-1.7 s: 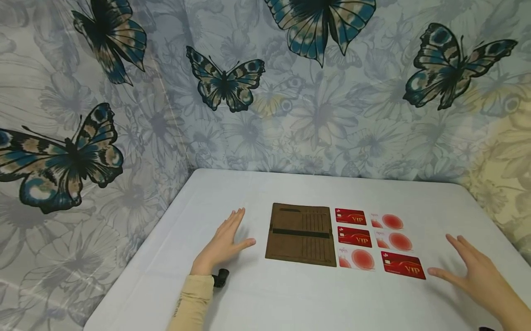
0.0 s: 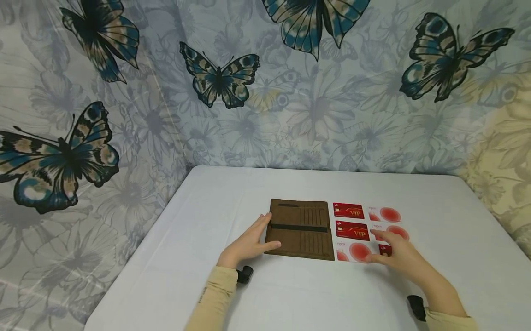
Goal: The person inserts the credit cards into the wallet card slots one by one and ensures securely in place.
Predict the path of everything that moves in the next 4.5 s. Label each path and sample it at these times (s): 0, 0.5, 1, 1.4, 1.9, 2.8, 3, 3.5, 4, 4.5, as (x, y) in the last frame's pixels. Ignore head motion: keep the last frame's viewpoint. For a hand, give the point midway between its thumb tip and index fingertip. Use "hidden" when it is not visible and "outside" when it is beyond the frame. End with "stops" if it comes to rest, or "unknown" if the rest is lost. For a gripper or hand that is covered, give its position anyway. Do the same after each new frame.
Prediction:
white card with pink circle: (354, 251) (354, 251) (354, 251) (354, 251) (354, 251) (354, 251) (355, 251) (356, 251) (358, 252) (356, 238)

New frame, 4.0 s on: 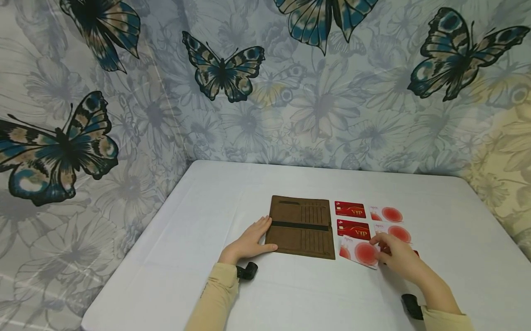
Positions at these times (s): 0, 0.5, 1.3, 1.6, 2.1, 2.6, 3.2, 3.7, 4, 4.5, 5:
white card with pink circle: (359, 252) (358, 238) (325, 237) (324, 236) (320, 237) (318, 241) (316, 241) (314, 241) (314, 241) stops
right hand: (380, 252) (377, 238) (345, 235) (343, 234) (339, 234) (335, 238) (332, 238) (329, 237) (327, 236) (325, 235) (321, 235)

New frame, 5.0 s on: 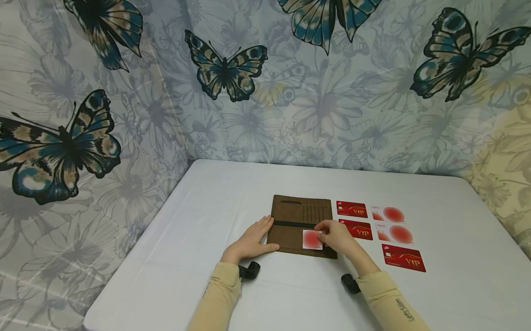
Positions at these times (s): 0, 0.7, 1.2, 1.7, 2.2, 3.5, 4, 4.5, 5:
right hand: (323, 234) (318, 234) (317, 234) (316, 234) (314, 234) (311, 233) (313, 233) (334, 232) (363, 234)

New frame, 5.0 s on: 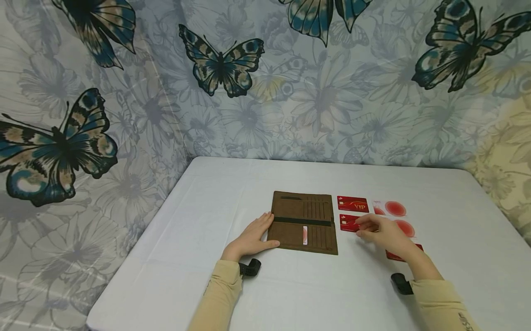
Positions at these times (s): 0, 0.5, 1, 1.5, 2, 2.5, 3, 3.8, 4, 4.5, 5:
red VIP card: (398, 256) (398, 256) (398, 256) (398, 256) (404, 252) (404, 251) (405, 251) (405, 250) (404, 250) (396, 246) (379, 237)
right hand: (364, 229) (395, 230) (417, 241) (421, 247) (422, 253) (422, 253) (423, 254) (423, 248) (423, 246) (419, 239) (400, 231)

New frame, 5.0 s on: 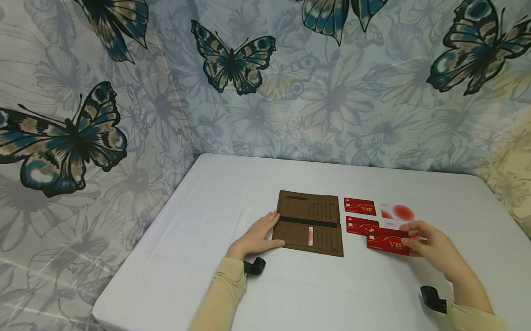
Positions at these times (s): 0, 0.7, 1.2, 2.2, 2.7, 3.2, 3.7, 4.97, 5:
red VIP card: (388, 241) (351, 231) (336, 228) (331, 232) (330, 238) (330, 240) (328, 239) (323, 237) (323, 237)
right hand: (409, 236) (371, 228) (357, 224) (352, 229) (350, 234) (348, 236) (345, 234) (334, 233) (334, 233)

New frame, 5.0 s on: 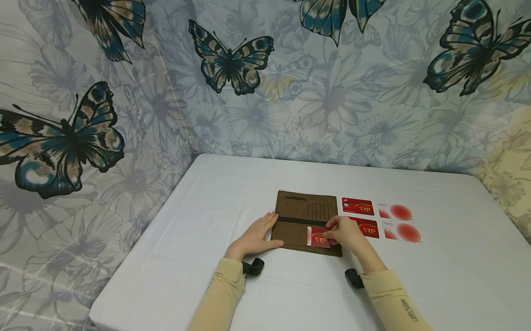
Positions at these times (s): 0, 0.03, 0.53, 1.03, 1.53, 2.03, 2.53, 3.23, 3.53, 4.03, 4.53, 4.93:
right hand: (333, 233) (332, 233) (329, 232) (328, 232) (333, 240) (333, 247) (332, 245) (324, 244) (327, 243) (327, 245) stops

